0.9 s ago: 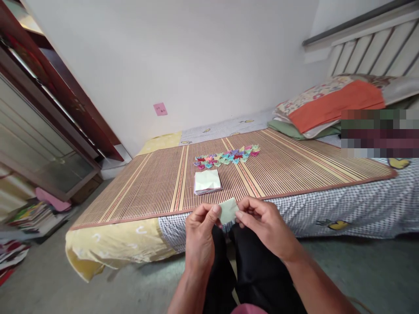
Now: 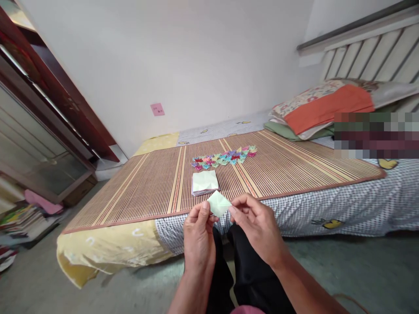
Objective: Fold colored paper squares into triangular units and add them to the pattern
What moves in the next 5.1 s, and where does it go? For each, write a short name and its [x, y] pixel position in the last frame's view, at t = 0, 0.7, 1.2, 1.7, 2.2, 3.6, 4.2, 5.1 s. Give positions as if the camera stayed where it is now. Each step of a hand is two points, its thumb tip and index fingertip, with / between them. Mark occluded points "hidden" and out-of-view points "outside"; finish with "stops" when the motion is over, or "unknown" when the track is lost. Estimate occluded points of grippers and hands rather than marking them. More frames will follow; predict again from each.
pale green folded paper: [219, 204] [221, 207] [219, 207] [217, 209] [231, 201] [229, 201] [232, 207] [234, 206]
left hand: [211, 201]/[210, 204] [223, 204]/[221, 206] [220, 206]/[219, 209] [222, 205]/[220, 215] [229, 205]/[227, 205] [225, 203]/[224, 207] [230, 208]/[230, 205] [226, 211]/[236, 210]
right hand: [229, 206]/[231, 211] [232, 204]/[234, 211] [228, 205]/[229, 212] [225, 202]/[226, 211] [237, 191]/[237, 199] [238, 199]/[231, 196] [242, 202]/[235, 204] [247, 209]/[240, 212]

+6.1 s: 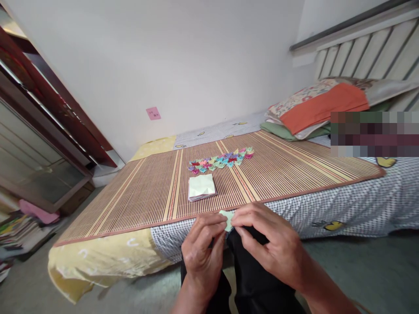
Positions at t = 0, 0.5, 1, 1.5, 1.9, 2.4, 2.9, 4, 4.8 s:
pale green folded paper: [227, 219] [233, 228] [235, 234] [233, 232] [236, 235] [227, 222] [228, 225] [219, 220] [221, 222]
left hand: [223, 226]/[231, 228] [227, 229]/[235, 233] [232, 232]/[237, 238] [235, 231]/[232, 235] [236, 226]/[234, 232] [224, 217]/[220, 224] [224, 217]/[222, 228] [212, 213]/[212, 217] [216, 215]/[218, 220]
right hand: [240, 225]/[233, 231] [240, 224]/[233, 233] [243, 226]/[245, 242] [241, 226]/[241, 240] [234, 221]/[235, 233] [232, 212]/[235, 225] [230, 213]/[230, 224] [224, 220]/[230, 232] [224, 214]/[226, 225]

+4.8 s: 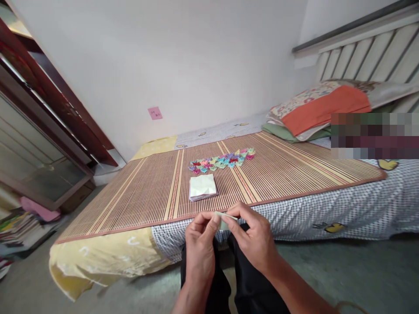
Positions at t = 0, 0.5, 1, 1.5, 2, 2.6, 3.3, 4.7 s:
pale green folded paper: [223, 221] [222, 227] [210, 233] [207, 236] [206, 236] [205, 239] stops
left hand: [219, 214]/[220, 219] [218, 218]/[218, 223] [205, 223]/[197, 224] [201, 231]/[203, 226] [200, 233]/[203, 224] [203, 251]/[204, 225] [199, 232]/[208, 224] [200, 228]/[195, 211]
right hand: [226, 214]/[228, 224] [220, 219]/[225, 229] [210, 225]/[215, 227] [213, 228]/[208, 228] [216, 236]/[206, 231] [213, 237]/[208, 233] [206, 226]/[210, 238] [204, 225]/[203, 225]

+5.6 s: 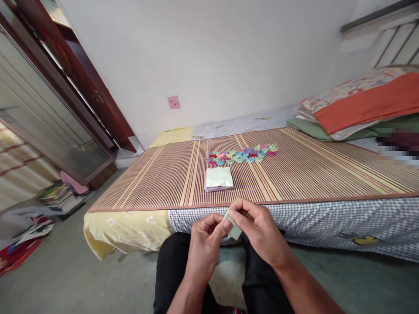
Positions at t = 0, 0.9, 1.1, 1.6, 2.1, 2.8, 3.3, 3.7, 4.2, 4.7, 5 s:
pale green folded paper: [232, 225] [224, 222] [228, 222] [234, 224] [228, 209] [228, 213] [231, 213] [231, 212] [232, 215] [224, 207] [224, 206]
left hand: [233, 219]/[229, 233] [224, 216]/[224, 226] [225, 213]/[221, 228] [231, 214]/[228, 234] [218, 208]/[222, 223] [225, 212]/[222, 223] [227, 212]/[225, 225] [232, 217]/[229, 227] [230, 219]/[231, 213] [222, 214]/[225, 213] [217, 214]/[219, 206]
right hand: [228, 211]/[230, 220] [232, 208]/[226, 215] [234, 208]/[229, 216] [234, 204]/[236, 218] [227, 216]/[228, 222] [234, 213]/[242, 225] [231, 213]/[235, 223] [231, 215]/[232, 219] [241, 211]/[228, 215] [234, 211]/[232, 216] [234, 210]/[234, 218]

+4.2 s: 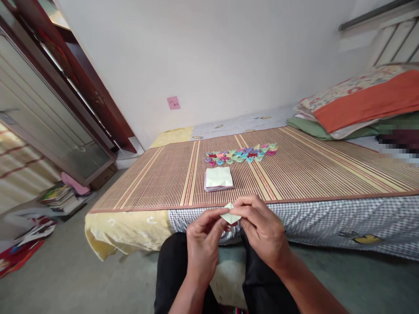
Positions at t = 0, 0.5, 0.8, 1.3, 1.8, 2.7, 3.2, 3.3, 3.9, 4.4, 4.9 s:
pale green folded paper: [230, 215] [223, 206] [223, 206] [226, 210] [225, 213] [231, 228] [225, 215] [227, 222] [235, 222] [232, 214] [222, 209]
left hand: [229, 218]/[230, 212] [221, 213]/[224, 213] [216, 214]/[218, 206] [222, 214]/[222, 209] [222, 214]/[221, 212] [240, 224]/[233, 235] [224, 213]/[221, 227] [230, 217]/[225, 229] [232, 215]/[232, 233] [230, 212]/[231, 231] [219, 207]/[222, 225]
right hand: [240, 211]/[227, 215] [233, 211]/[230, 216] [232, 210]/[233, 218] [231, 210]/[234, 219] [228, 211]/[226, 205] [227, 215]/[234, 228] [233, 209]/[237, 226] [233, 215]/[241, 231] [238, 210]/[241, 221] [234, 213]/[246, 231] [231, 217]/[235, 229]

